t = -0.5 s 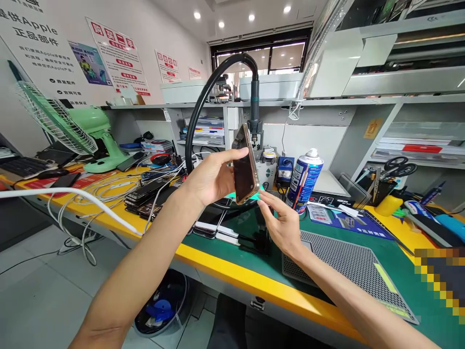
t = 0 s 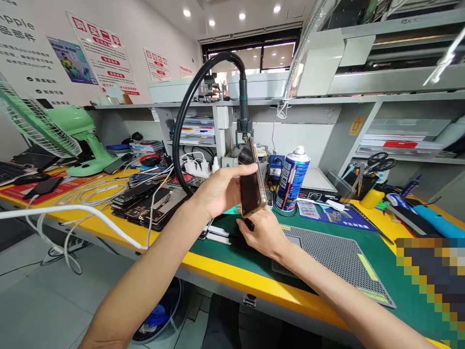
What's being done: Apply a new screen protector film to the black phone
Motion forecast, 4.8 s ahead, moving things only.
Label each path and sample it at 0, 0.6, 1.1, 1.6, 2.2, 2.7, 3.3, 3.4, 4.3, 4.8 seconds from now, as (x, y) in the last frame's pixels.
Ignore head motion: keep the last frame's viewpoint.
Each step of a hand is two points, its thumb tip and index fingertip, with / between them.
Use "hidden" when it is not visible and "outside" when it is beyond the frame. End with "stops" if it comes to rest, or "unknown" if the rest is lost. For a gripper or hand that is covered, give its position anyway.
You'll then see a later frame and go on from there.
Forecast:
black phone: (251, 178) (326, 226) (324, 233) (322, 235) (322, 232) (317, 242) (316, 246) (318, 248) (336, 249) (317, 250)
clear phone case: (258, 177) (342, 227) (334, 233) (331, 234) (330, 233) (325, 243) (325, 248) (327, 250) (358, 255) (387, 255)
left hand: (258, 166)/(257, 174) (359, 242)/(328, 210) (349, 252)/(331, 226) (346, 256)/(333, 232) (338, 239)/(334, 235) (325, 237)/(327, 246) (330, 257)/(329, 241) (334, 263)/(328, 238) (367, 280)/(350, 242) (325, 259)/(341, 250)
right hand: (239, 221)/(239, 220) (339, 279)/(332, 252) (340, 284)/(329, 250) (339, 285)/(324, 259) (333, 286)/(328, 260) (339, 292)/(318, 267) (340, 299)/(316, 271) (343, 300)/(317, 273) (358, 289)/(347, 259) (386, 285)/(372, 281)

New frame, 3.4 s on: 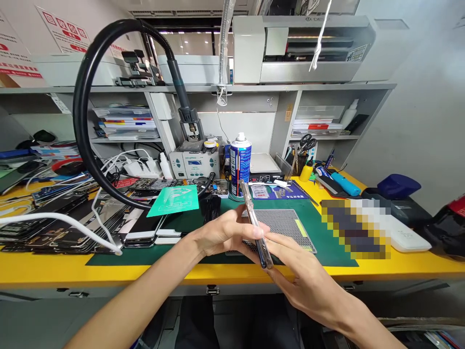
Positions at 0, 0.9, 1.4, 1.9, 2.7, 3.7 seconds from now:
black phone: (256, 225) (269, 222) (252, 227) (234, 222) (220, 233) (244, 215)
clear phone case: (259, 225) (284, 222) (304, 216) (317, 225) (290, 205) (294, 215)
left hand: (263, 235)/(265, 214) (286, 242)/(281, 213) (253, 234)/(274, 221) (224, 224)/(265, 211) (212, 232)/(246, 219) (269, 208)/(267, 212)
right hand: (277, 263)/(255, 247) (286, 250)/(279, 228) (305, 240)/(299, 240) (315, 241)/(315, 240) (303, 208)/(302, 210) (264, 240)/(268, 212)

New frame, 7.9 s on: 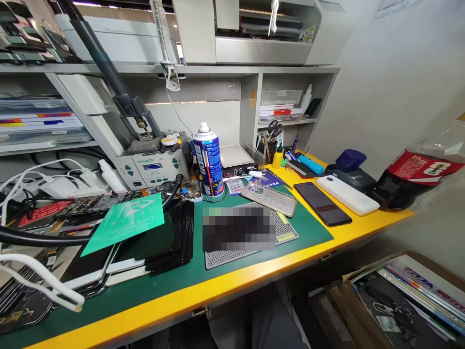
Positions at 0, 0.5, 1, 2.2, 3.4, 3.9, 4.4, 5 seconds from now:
clear phone case: (269, 199) (268, 199) (270, 168) (233, 151) (237, 154) stops

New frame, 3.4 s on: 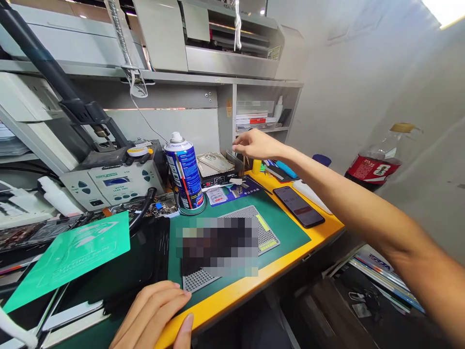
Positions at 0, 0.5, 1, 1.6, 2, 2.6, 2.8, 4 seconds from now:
black phone: (217, 244) (217, 244) (217, 244) (217, 244) (219, 242) (220, 237) (220, 237) (207, 207)
right hand: (231, 150)/(233, 150) (273, 173)/(264, 169) (223, 202)/(226, 201) (225, 205)/(230, 207) (232, 194)/(235, 212) (237, 226)/(226, 215) (239, 233)/(224, 219) (217, 218)/(224, 205)

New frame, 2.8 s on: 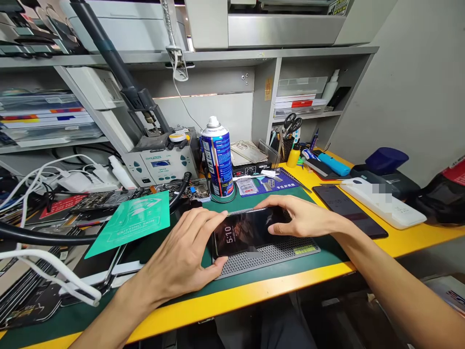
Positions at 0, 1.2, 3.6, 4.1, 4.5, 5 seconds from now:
black phone: (251, 230) (241, 197) hidden (238, 214) (238, 212) (232, 208)
left hand: (220, 249)/(227, 214) (238, 220)/(241, 201) unknown
right hand: (273, 229)/(255, 212) (252, 211)/(258, 198) (385, 205)/(368, 208) (355, 193)/(352, 193) (371, 190)/(359, 190) (269, 197)/(257, 180)

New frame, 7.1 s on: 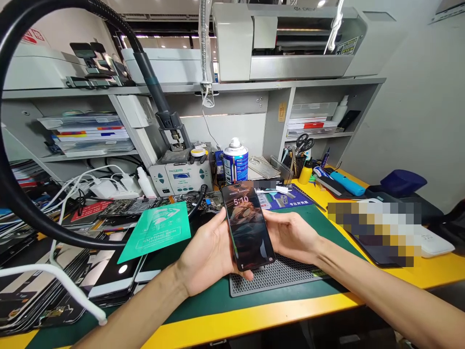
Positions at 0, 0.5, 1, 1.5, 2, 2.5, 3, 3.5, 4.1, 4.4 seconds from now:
black phone: (248, 226) (248, 227) (248, 227) (249, 226) (250, 229) (253, 229) (276, 248) (268, 257) stops
left hand: (229, 207)/(260, 216) (229, 207)/(261, 218) (230, 209)/(262, 220) (230, 209)/(264, 216) (229, 211)/(255, 218) (233, 213)/(255, 223) (217, 214)/(222, 211) (242, 285)/(254, 237) (240, 278)/(246, 234) (241, 277)/(248, 235)
right hand: (261, 213)/(243, 215) (262, 213)/(245, 213) (262, 213)/(247, 215) (263, 212)/(243, 209) (258, 215)/(250, 215) (260, 216)/(249, 216) (268, 232)/(267, 238) (263, 242)/(259, 245) (280, 198)/(281, 192) (275, 194)/(277, 187)

